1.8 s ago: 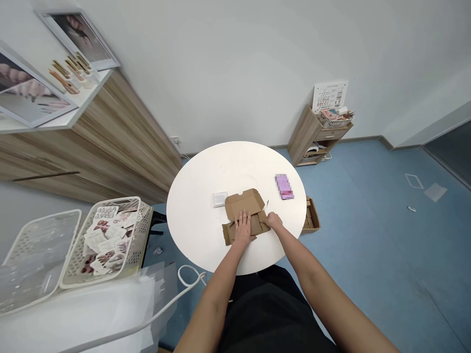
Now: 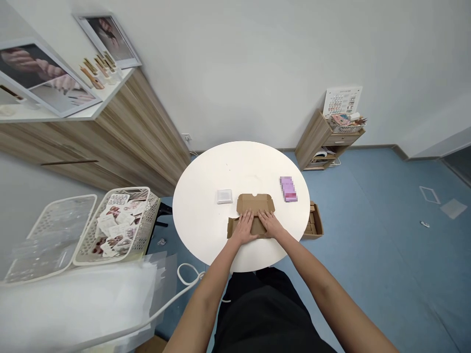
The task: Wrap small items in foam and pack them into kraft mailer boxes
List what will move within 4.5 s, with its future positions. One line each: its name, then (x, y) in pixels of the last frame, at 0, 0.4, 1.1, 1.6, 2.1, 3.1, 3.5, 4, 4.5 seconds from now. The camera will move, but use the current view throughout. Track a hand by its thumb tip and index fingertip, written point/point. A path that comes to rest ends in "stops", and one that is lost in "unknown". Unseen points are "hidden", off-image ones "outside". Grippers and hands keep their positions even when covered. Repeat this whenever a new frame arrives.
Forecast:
left hand: (258, 233)/(254, 212) (237, 235)/(235, 236) (233, 228)/(237, 220) (240, 226)/(244, 224) (232, 232)/(235, 234) (243, 223)/(241, 224) (242, 223)/(242, 224) (221, 197)/(215, 199) (222, 197)/(220, 198)
right hand: (260, 237)/(257, 213) (264, 241)/(257, 213) (262, 244)/(257, 213) (263, 243)/(257, 213) (262, 243)/(257, 213) (261, 243)/(256, 213) (261, 239)/(256, 212) (260, 234)/(255, 206) (271, 213)/(275, 199)

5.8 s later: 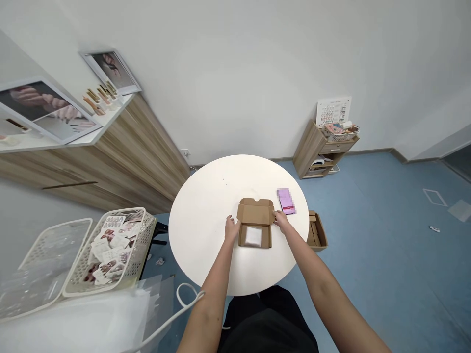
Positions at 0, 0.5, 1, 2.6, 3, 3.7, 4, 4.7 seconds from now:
kraft mailer box: (255, 223) (254, 221) (255, 233) (252, 226) (251, 225) (250, 224) (251, 226) (291, 233)
left hand: (239, 220)/(234, 215) (240, 214)/(235, 203) (239, 233)/(243, 222) (236, 221)/(236, 226) (237, 219)/(234, 222) (235, 228)/(239, 218) (236, 237)/(239, 221) (274, 233)/(278, 225)
right hand: (270, 211)/(269, 208) (267, 206)/(268, 204) (273, 229)/(266, 223) (264, 218)/(261, 219) (263, 219)/(262, 216) (267, 225)/(262, 214) (268, 230)/(261, 216) (307, 240)/(307, 224)

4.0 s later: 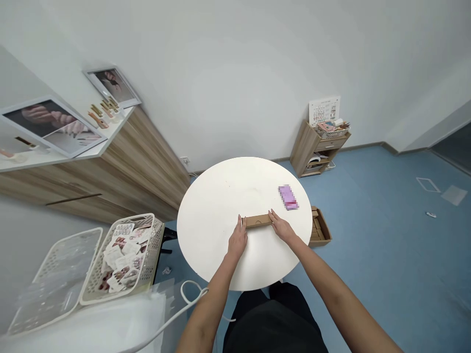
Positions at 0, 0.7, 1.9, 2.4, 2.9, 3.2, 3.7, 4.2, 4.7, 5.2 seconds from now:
kraft mailer box: (258, 222) (297, 223) (302, 218) (301, 216) (303, 218) (303, 218) hidden hidden hidden hidden
left hand: (244, 233)/(246, 218) (281, 226)/(284, 217) (301, 224)/(295, 216) (300, 224)/(292, 216) (311, 230)/(304, 220) (333, 240)/(334, 233) (291, 287)/(277, 273) outside/(211, 336) outside (78, 313)/(58, 309)
right hand: (274, 224)/(267, 212) (313, 229)/(311, 214) (310, 219)/(305, 216) (310, 219)/(305, 217) (319, 226)/(314, 221) (336, 234)/(329, 231) (318, 244)/(310, 244) (228, 307)/(224, 309) (131, 308)/(129, 305) (47, 298)/(42, 290)

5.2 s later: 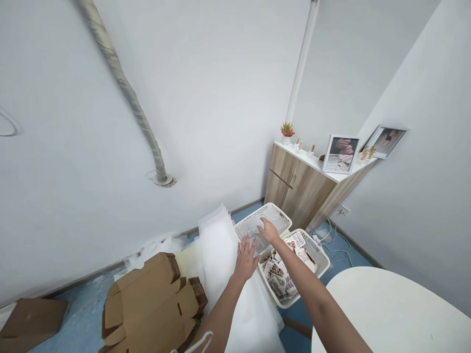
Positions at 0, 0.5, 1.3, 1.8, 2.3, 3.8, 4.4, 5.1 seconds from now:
clear hinged plastic case: hidden (256, 225) (341, 329) outside outside outside stops
card of dark press-on nails: hidden hidden hidden hidden hidden (280, 280) (348, 307) outside
left hand: (257, 254)/(256, 239) (259, 248)/(257, 233) (342, 331)/(333, 298) outside outside (272, 305)/(282, 290) (281, 304)/(285, 292) outside
right hand: (259, 227)/(259, 218) (259, 223)/(259, 218) outside/(343, 323) outside outside (284, 282)/(284, 283) (360, 320)/(356, 323) outside

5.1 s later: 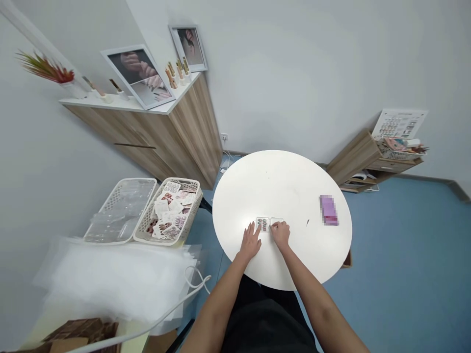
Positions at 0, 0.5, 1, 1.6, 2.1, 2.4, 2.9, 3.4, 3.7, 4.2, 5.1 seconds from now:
clear hinged plastic case: (269, 225) (274, 226) (274, 226) (273, 227) (275, 223) (275, 223) (275, 223) (275, 223) (274, 222) (273, 220) (303, 215)
card of dark press-on nails: (262, 225) (269, 228) (273, 226) (273, 227) (275, 223) (275, 223) (275, 223) (275, 223) (274, 222) (273, 220) (303, 215)
white foam sheet: (118, 280) (118, 280) (118, 280) (118, 280) (118, 280) (118, 280) (128, 287) (102, 292) (174, 243) (230, 241) (265, 218)
left hand: (257, 240)/(260, 225) (269, 249)/(268, 233) (263, 243)/(271, 229) (259, 247)/(256, 231) (195, 262)/(194, 255) (158, 294)/(145, 289) (137, 303)/(146, 293) (146, 272)/(154, 266) (221, 241)/(225, 242) (264, 226)/(263, 225) (284, 207)/(281, 199)
right hand: (274, 225)/(274, 227) (286, 221)/(283, 219) (281, 239)/(273, 228) (277, 235)/(274, 221) (247, 227)/(243, 219) (196, 261)/(185, 258) (165, 280)/(150, 280) (175, 233)/(160, 236) (239, 205)/(232, 201) (279, 231)/(278, 215) (303, 223)/(307, 210)

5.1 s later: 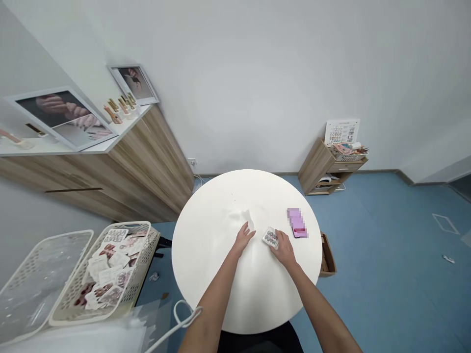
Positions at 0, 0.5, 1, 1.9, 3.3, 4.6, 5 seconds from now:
clear hinged plastic case: (271, 237) (253, 249) (233, 266) (234, 268) (234, 262) stops
card of dark press-on nails: (271, 237) (253, 249) (233, 266) (234, 269) hidden hidden hidden
left hand: (251, 232)/(248, 224) (236, 299)/(235, 267) (227, 303)/(224, 276) (221, 270)/(226, 263) (230, 264)/(230, 260) (233, 266)/(234, 267) (238, 276)/(241, 260)
right hand: (273, 245)/(274, 231) (257, 256)/(258, 240) (240, 272)/(234, 255) (247, 261)/(247, 264) (242, 262)/(238, 256) (242, 267)/(242, 264) (244, 259)/(246, 249)

